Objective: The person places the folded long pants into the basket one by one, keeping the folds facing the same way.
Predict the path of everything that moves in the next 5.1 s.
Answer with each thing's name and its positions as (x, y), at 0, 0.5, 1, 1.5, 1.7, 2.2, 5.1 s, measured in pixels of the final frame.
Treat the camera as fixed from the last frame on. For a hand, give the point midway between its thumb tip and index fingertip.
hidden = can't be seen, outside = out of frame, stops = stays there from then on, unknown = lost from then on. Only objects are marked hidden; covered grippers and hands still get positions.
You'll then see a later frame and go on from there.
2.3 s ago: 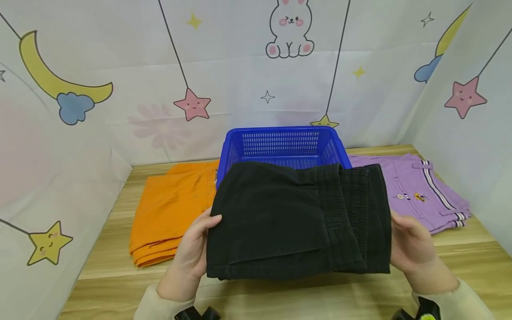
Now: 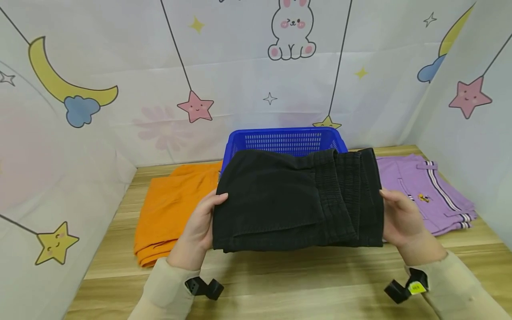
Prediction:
folded black pants: (298, 200) (298, 196) (298, 193) (298, 191) (298, 189) (298, 186) (295, 176)
left hand: (227, 190) (228, 185) (229, 182) (230, 179) (230, 178) (231, 175) (233, 166)
right hand: (367, 190) (364, 185) (354, 184) (350, 180) (350, 178) (349, 176) unknown

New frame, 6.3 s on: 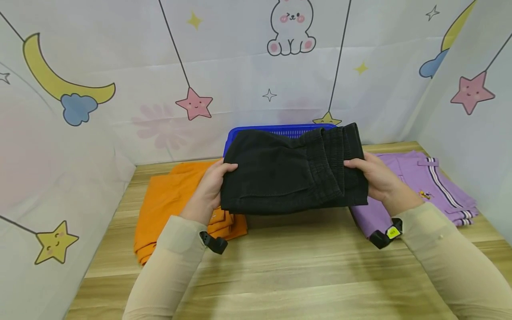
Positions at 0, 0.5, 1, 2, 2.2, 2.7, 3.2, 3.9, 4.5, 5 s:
folded black pants: (294, 171) (294, 169) (294, 165) (293, 158) (294, 157) (293, 154) (292, 153) (292, 153) (290, 155) (290, 157)
left hand: (235, 160) (235, 158) (235, 154) (236, 149) (237, 147) (238, 144) (238, 142) (240, 143) stops
right hand: (334, 158) (333, 157) (333, 153) (332, 146) (332, 145) (331, 142) (330, 140) (327, 142) (325, 145) (324, 146)

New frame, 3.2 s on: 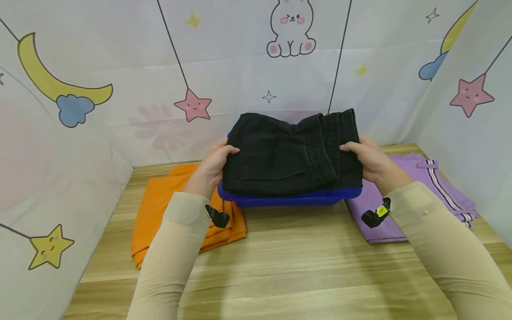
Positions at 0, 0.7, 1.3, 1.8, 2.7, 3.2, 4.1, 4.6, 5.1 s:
folded black pants: (292, 155) (291, 155) (290, 157) (289, 159) (288, 160) (287, 161) (286, 163) stops
left hand: (237, 143) (239, 145) (239, 147) (239, 148) (238, 148) (238, 150) (235, 155) (236, 157) (239, 158)
right hand: (330, 143) (327, 144) (325, 147) (324, 148) (319, 149) (317, 149) (314, 150) (312, 152) (311, 155)

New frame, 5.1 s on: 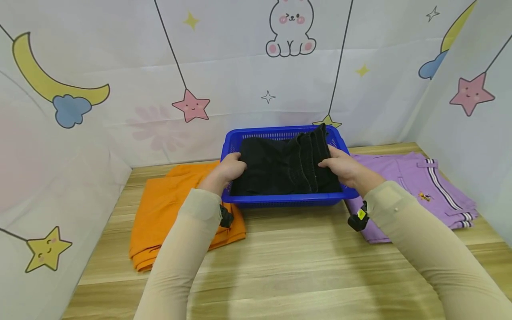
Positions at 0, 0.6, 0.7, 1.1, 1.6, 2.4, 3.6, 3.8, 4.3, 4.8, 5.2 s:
right hand: (311, 155) (312, 157) (312, 157) (314, 156) (317, 156) (322, 154) stops

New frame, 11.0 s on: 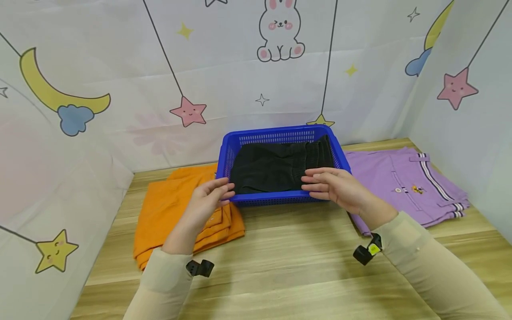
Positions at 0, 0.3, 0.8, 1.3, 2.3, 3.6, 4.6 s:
left hand: (225, 182) (223, 184) (221, 186) (219, 189) (215, 192) (203, 198) (195, 199)
right hand: (305, 172) (303, 175) (301, 176) (299, 179) (295, 186) (288, 196) (282, 203)

